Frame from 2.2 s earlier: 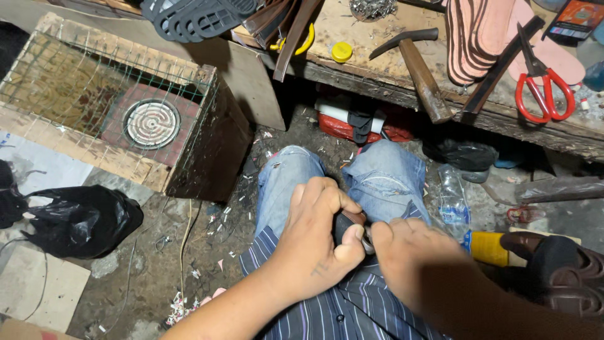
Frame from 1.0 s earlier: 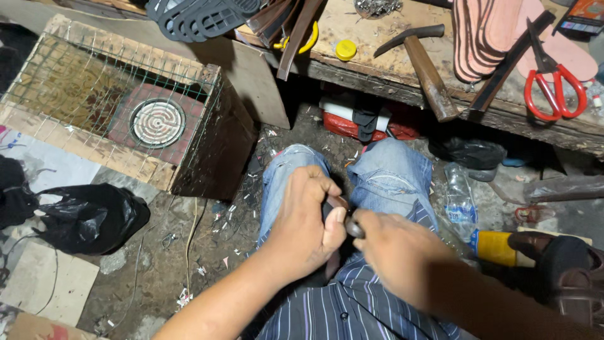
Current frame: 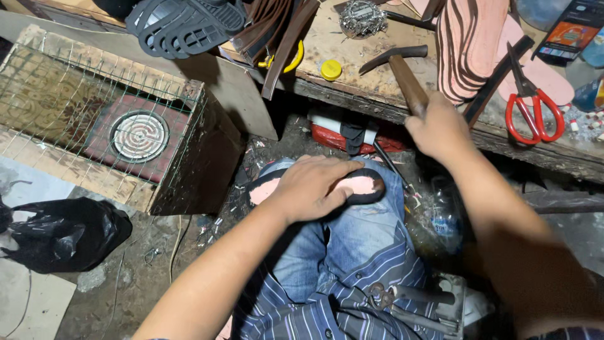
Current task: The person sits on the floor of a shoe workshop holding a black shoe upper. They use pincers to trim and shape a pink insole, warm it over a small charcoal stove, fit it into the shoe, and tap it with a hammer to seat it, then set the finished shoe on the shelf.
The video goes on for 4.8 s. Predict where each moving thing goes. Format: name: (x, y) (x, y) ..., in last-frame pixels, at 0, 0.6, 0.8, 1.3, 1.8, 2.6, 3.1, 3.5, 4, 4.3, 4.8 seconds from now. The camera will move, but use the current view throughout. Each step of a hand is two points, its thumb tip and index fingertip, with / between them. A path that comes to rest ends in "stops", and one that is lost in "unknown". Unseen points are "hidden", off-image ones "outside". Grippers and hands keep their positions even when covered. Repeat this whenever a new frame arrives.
black shoe on a wooden last: (316, 187) (317, 187) (316, 186) (319, 189) (319, 190) (329, 188) (314, 197) (279, 215) (290, 235) (316, 187) (321, 189)
wooden-handled hammer: (408, 85) (423, 213) (426, 213) (461, 210) (452, 228) (498, 222) (412, 236) (423, 216) (339, 221) (359, 204) (349, 219)
left hand: (348, 200)/(362, 165) (350, 210)/(346, 173) (351, 209)/(347, 173) (351, 213)/(351, 177) (352, 217)/(354, 165) (356, 210)/(359, 161) (337, 217)/(318, 169) (262, 209)/(266, 157) (257, 168)/(287, 176) (249, 153)/(273, 152) (257, 153)/(274, 159)
right hand: (406, 121)/(425, 96) (415, 228)/(422, 220) (417, 236)/(424, 214) (442, 239)/(450, 234) (431, 235)/(447, 228) (476, 239)/(482, 203) (437, 249)/(439, 203) (421, 228)/(412, 212) (363, 227)/(359, 190) (386, 223)/(390, 190) (370, 237)/(379, 216)

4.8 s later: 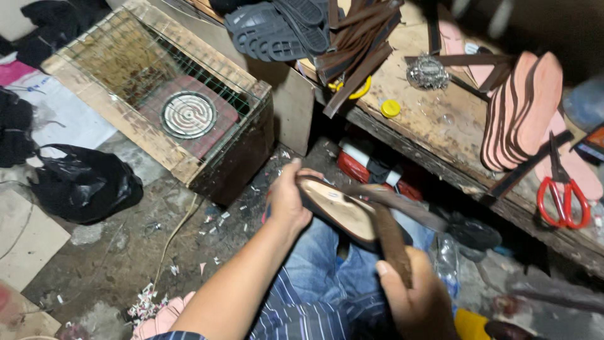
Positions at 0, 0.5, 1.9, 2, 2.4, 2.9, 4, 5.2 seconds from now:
black shoe on a wooden last: (347, 212) (352, 212) (350, 203) (353, 207) (356, 211) (346, 201) (358, 225) (359, 216)
wooden-handled hammer: (392, 241) (441, 263) (420, 266) (442, 256) (462, 260) (465, 262) (436, 255) (515, 268)
left hand: (298, 161)/(312, 171) (341, 210)/(325, 195) (355, 196)/(325, 187) (352, 204)/(324, 192) (350, 219)/(329, 198) (350, 179)/(319, 181) (331, 235)/(356, 211) (335, 224)/(361, 195)
right hand: (386, 269)/(398, 252) (430, 286)/(442, 259) (410, 279)/(418, 263) (429, 277)/(443, 252) (448, 286)/(460, 261) (449, 290)/(465, 264) (424, 281)/(437, 250) (488, 307)/(514, 278)

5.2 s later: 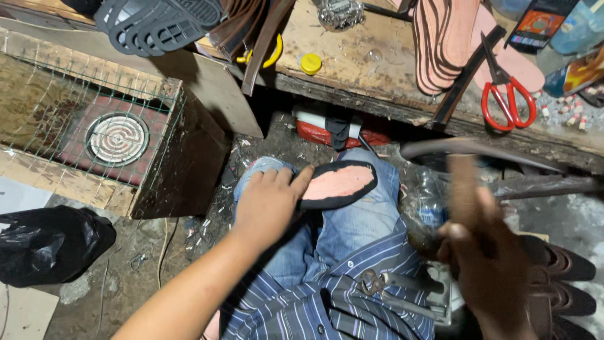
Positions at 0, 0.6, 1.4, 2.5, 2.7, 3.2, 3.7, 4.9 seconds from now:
black shoe on a wooden last: (316, 187) (327, 208) (241, 166) (275, 214) (271, 197) (222, 164) (213, 174) (75, 259)
metal pincers with grey handles: (401, 291) (401, 291) hidden (325, 255) (312, 230) (361, 104) (392, 54) (392, 54)
wooden-handled hammer: (462, 194) (411, 146) (396, 96) stops
left hand: (295, 203)/(310, 166) (338, 230)/(326, 192) (242, 166)/(232, 132) (287, 249)/(300, 184) (278, 230)/(299, 173) (200, 148)/(202, 136) (178, 162)/(183, 144) (118, 248)/(94, 250)
right hand: (458, 232)/(477, 196) (415, 177)/(426, 138) (399, 252)/(391, 244) (310, 258)/(307, 265) (296, 245)/(303, 245) (346, 118)/(358, 112) (335, 126)/(334, 120) (270, 232)/(259, 215)

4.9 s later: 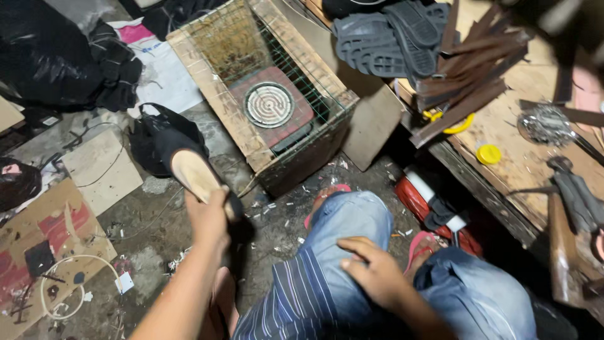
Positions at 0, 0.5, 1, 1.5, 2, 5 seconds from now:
black shoe on a wooden last: (196, 175) (253, 113) (259, 107) (215, 134) (278, 235) (334, 285)
brown and black leather strap: (460, 113) (460, 113) (479, 129) (418, 182) (405, 206) (182, 154)
left hand: (227, 188)/(209, 177) (263, 125)/(236, 104) (267, 122)/(255, 103) (238, 135)/(208, 120) (262, 286)/(257, 238) (172, 146)/(183, 148)
right hand: (342, 263)/(340, 241) (450, 177)/(450, 171) (452, 164)/(463, 160) (420, 233)/(426, 209) (411, 240)/(412, 235) (534, 329)/(541, 333)

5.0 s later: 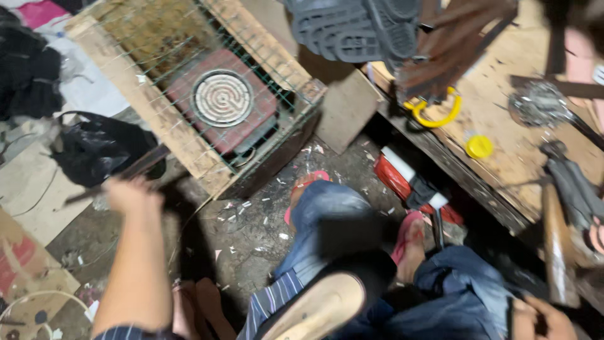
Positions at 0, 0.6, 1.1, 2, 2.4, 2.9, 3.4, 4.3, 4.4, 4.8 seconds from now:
black shoe on a wooden last: (326, 302) (326, 302) (323, 306) (370, 295) (368, 295) (362, 290) (355, 282) (439, 321) (431, 313) (411, 284)
brown and black leather strap: (123, 177) (335, 272) (336, 286) (468, 326) (437, 324) (363, 303) (352, 290) (396, 334) (400, 327) (416, 263)
left hand: (108, 168)/(124, 167) (334, 277)/(338, 277) (313, 277)/(319, 281) (370, 305)/(365, 257) (360, 323)/(360, 268) (339, 282)/(350, 269) (321, 271)/(343, 273) outside/(424, 277) (408, 337)/(432, 277) (396, 311)/(420, 251)
right hand: (520, 304)/(526, 307) (373, 325)/(361, 314) (357, 317)/(347, 328) (389, 310)/(396, 307) (446, 330)/(450, 317) (401, 311)/(396, 299) (385, 299)/(384, 288) (482, 277)/(477, 250) (480, 274)/(476, 258) (436, 276)/(433, 261)

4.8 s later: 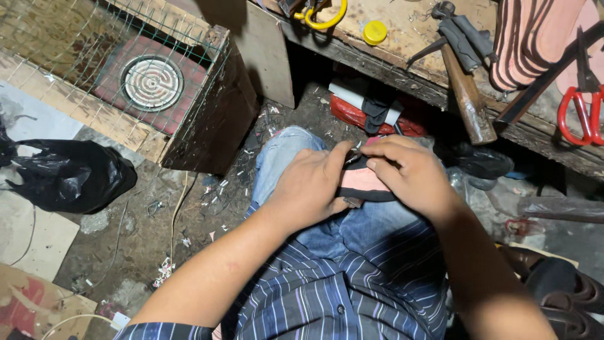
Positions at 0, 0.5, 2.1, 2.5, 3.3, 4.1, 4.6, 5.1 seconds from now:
black shoe on a wooden last: (357, 179) (352, 182) (362, 187) (364, 181) (368, 195) (298, 164) (299, 163) (289, 159)
brown and black leather strap: (353, 159) (349, 157) (350, 171) (348, 165) (365, 168) (334, 179) (318, 184) (308, 180)
stack of pink insoles: (528, 40) (528, 40) (528, 40) (528, 40) (528, 40) outside outside outside
left hand: (349, 206)/(348, 143) (341, 209)/(337, 152) (341, 209)/(342, 161) (339, 211)/(343, 157) (362, 210)/(360, 168) (291, 147)/(322, 160) (293, 150)/(319, 157) (284, 147)/(309, 152)
right hand: (375, 164)/(369, 153) (360, 162)/(357, 155) outside (353, 226)/(356, 204) (496, 161)/(536, 126) (486, 52)/outside (354, 15)/outside (535, 59)/(584, 53)

